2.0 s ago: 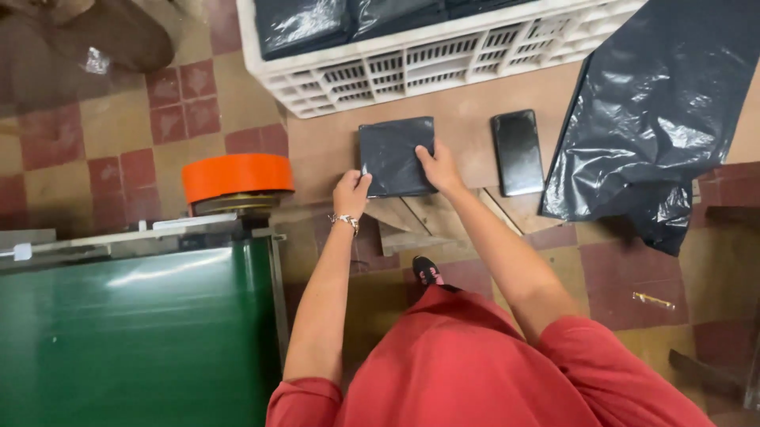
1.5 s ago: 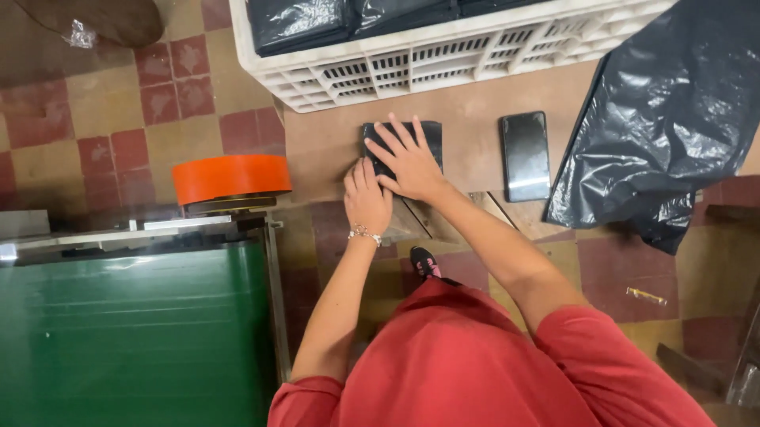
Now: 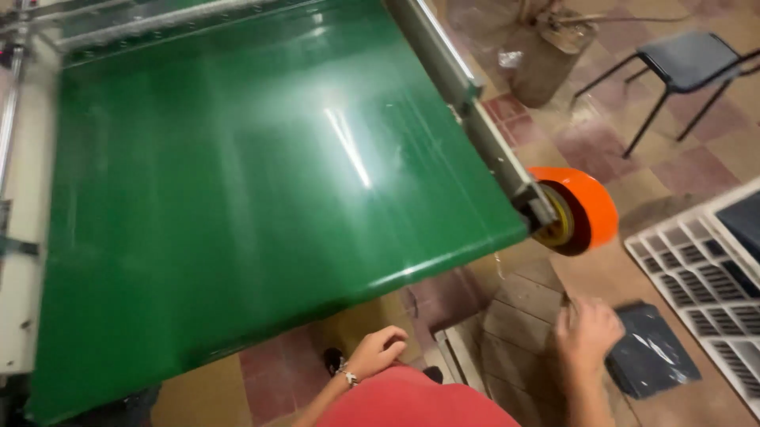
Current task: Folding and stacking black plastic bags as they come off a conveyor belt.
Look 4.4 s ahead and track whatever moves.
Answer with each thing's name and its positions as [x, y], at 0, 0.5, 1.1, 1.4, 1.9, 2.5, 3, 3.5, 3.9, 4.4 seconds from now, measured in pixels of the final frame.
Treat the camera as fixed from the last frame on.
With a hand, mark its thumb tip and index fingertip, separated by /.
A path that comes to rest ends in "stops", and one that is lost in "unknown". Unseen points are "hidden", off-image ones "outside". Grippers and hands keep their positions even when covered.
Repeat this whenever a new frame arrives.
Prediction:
black plastic bag: hidden hidden [270, 65] [270, 65] [270, 65] [351, 172] [349, 186] [355, 189] [353, 182] [346, 196]
left hand: [401, 344]/[407, 340] [272, 326]/[277, 326] [268, 329]/[269, 317] [308, 325]/[306, 298] [344, 307]/[340, 270] [346, 278]/[345, 274] [292, 208]/[288, 204] [294, 155]/[286, 161] [341, 167]/[340, 166] [280, 191]/[298, 192]
right hand: [565, 313]/[576, 300] [339, 275]/[338, 271] [362, 248]/[368, 234] [394, 242]/[406, 226] [429, 233]/[457, 220] [444, 214]/[455, 192] [419, 192]/[420, 179] [381, 137]/[390, 120] [378, 138]/[378, 128] [402, 204]/[394, 200]

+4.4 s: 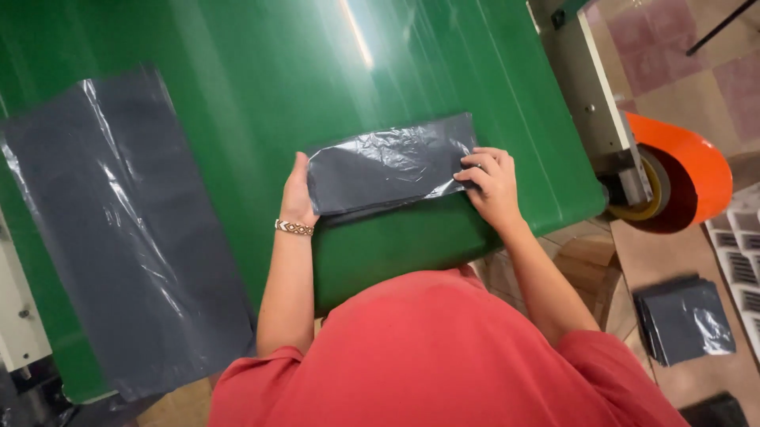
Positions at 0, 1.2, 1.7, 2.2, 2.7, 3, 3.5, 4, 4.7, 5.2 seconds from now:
black plastic bag: [392, 166] [403, 161] [423, 178] [433, 176] [444, 177] stops
black plastic bag: [128, 235] [128, 235] [128, 235] [128, 235] [128, 235] [128, 235] [129, 254] [104, 251] [176, 173] [165, 172]
left hand: [303, 156]/[325, 155] [364, 213]/[354, 216] [359, 143]/[396, 170] [403, 164]/[386, 165] [320, 324]/[275, 295] [181, 373]/[161, 362] [115, 392]/[117, 374] [74, 386]/[87, 366] [57, 185]/[43, 178] [149, 187]/[113, 158]
right hand: [466, 178]/[458, 178] [384, 215]/[381, 169] [444, 206]/[434, 205] [468, 208]/[464, 195] [344, 290]/[324, 269] [269, 346]/[210, 340] [212, 354]/[215, 347] [194, 326]/[205, 319] [158, 104]/[168, 92] [147, 98]/[150, 75]

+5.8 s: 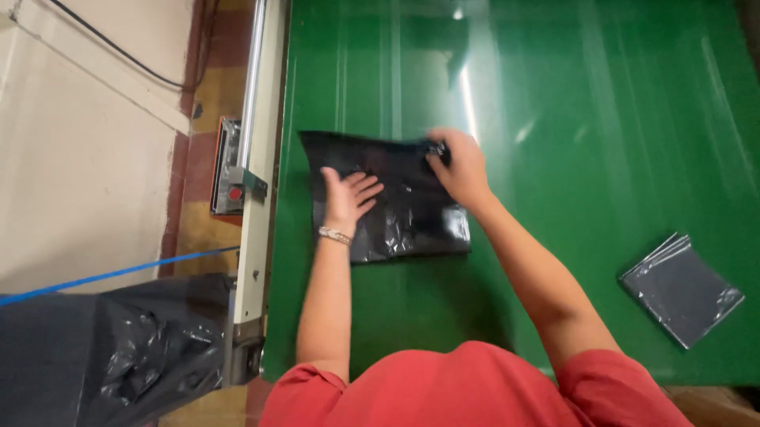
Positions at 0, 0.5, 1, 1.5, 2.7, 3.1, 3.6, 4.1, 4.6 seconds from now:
black plastic bag: [682, 291] [682, 291] [682, 291] [682, 291] [682, 291] [682, 291] [661, 287] [716, 328] outside
black plastic bag: [389, 198] [386, 227] [390, 229] [395, 230] [464, 262] [664, 287] [656, 281] [712, 317] outside
left hand: [322, 167]/[365, 174] [332, 211]/[313, 200] [391, 243]/[367, 201] [354, 275]/[347, 277] [469, 274]/[459, 270] [666, 272]/[648, 264] [665, 270]/[653, 256] [739, 322]/[753, 312] outside
right hand: [432, 156]/[432, 138] [450, 255]/[451, 249] [397, 243]/[414, 199] [371, 296]/[363, 255] [475, 291]/[486, 273] [705, 335]/outside [706, 325]/[759, 309] [744, 349]/outside outside

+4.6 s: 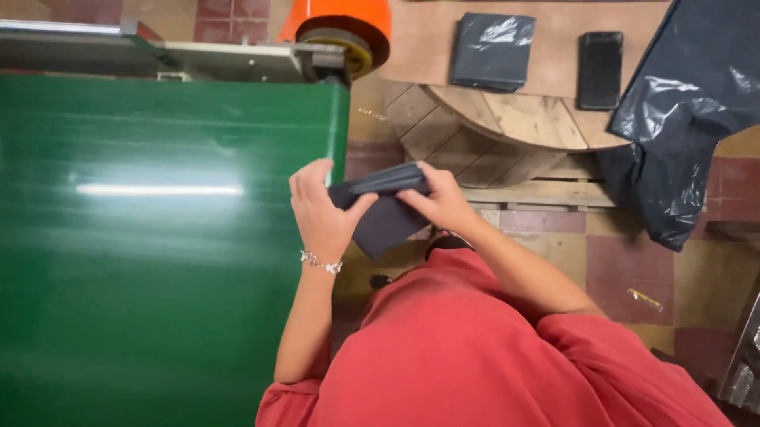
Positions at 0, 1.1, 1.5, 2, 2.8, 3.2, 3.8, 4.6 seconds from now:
black plastic bag: [382, 204] [489, 55] [480, 61] [487, 59] stops
black plastic bag: hidden hidden hidden hidden hidden outside outside [150, 262]
left hand: [374, 191]/[331, 164] [506, 42]/[502, 8] [508, 52]/[502, 15] [511, 55]/[502, 19] [355, 259]/[361, 272] [287, 366]/[293, 378] [275, 353]/[276, 359] [235, 234]/[198, 231]
right hand: [398, 193]/[402, 179] [516, 35]/[519, 47] [513, 38]/[518, 59] [514, 38]/[523, 60] [361, 203]/[381, 198] [286, 272]/[291, 266] [271, 243]/[269, 234] [240, 200]/[242, 187]

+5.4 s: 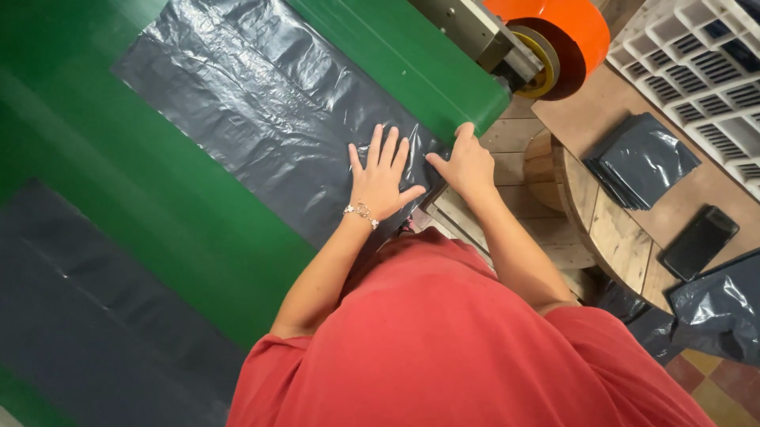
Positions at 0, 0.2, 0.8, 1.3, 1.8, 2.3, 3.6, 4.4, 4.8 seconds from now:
black plastic bag: [283, 119] [286, 123] [276, 122] [273, 157] [263, 130] [269, 119] [272, 144] [282, 147] [311, 164]
left hand: [426, 191]/[406, 142] [431, 200]/[413, 144] [355, 236]/[353, 236] [333, 287]/[328, 283] [164, 125]/[165, 128] [177, 124]/[162, 131] [250, 169]/[214, 157] [275, 208]/[270, 214] [276, 159]/[305, 177]
right hand: [429, 159]/[458, 139] [431, 163]/[457, 139] [430, 136]/[438, 82] [454, 203]/[438, 187] [269, 38]/[258, 24] [266, 31]/[262, 18] [313, 150]/[299, 129] [306, 201]/[264, 165] [343, 196]/[338, 200]

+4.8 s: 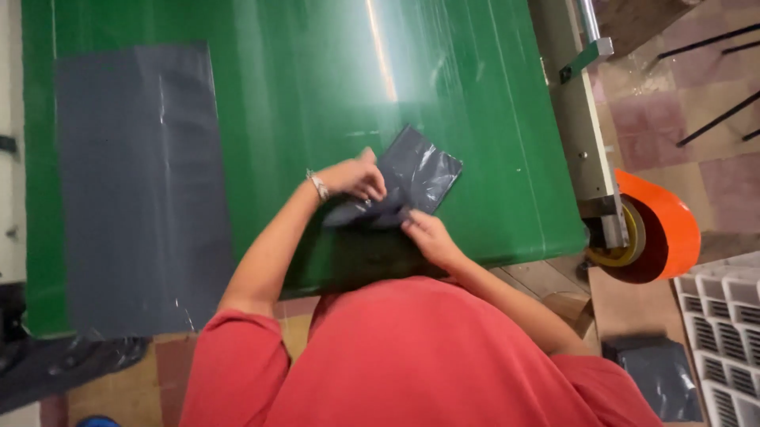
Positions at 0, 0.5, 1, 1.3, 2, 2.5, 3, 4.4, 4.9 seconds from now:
black plastic bag: [401, 184] [423, 170] [406, 177] stops
black plastic bag: [145, 190] [145, 190] [145, 190] [145, 190] [138, 147] [184, 131] [174, 123] [180, 186] [218, 174]
left hand: [378, 160]/[386, 189] [396, 156]/[380, 156] [303, 298]/[262, 266] [152, 321]/[137, 300] outside [83, 84]/[69, 79] [115, 94]/[112, 94] [147, 247]/[151, 248] [162, 168]/[157, 172]
right hand: [404, 224]/[398, 224] [448, 199]/[440, 186] [334, 281]/[315, 265] [239, 317]/[190, 314] [174, 118]/[187, 114] [199, 72]/[201, 35] [193, 54]/[208, 48] [131, 254]/[131, 247] [220, 186]/[217, 183]

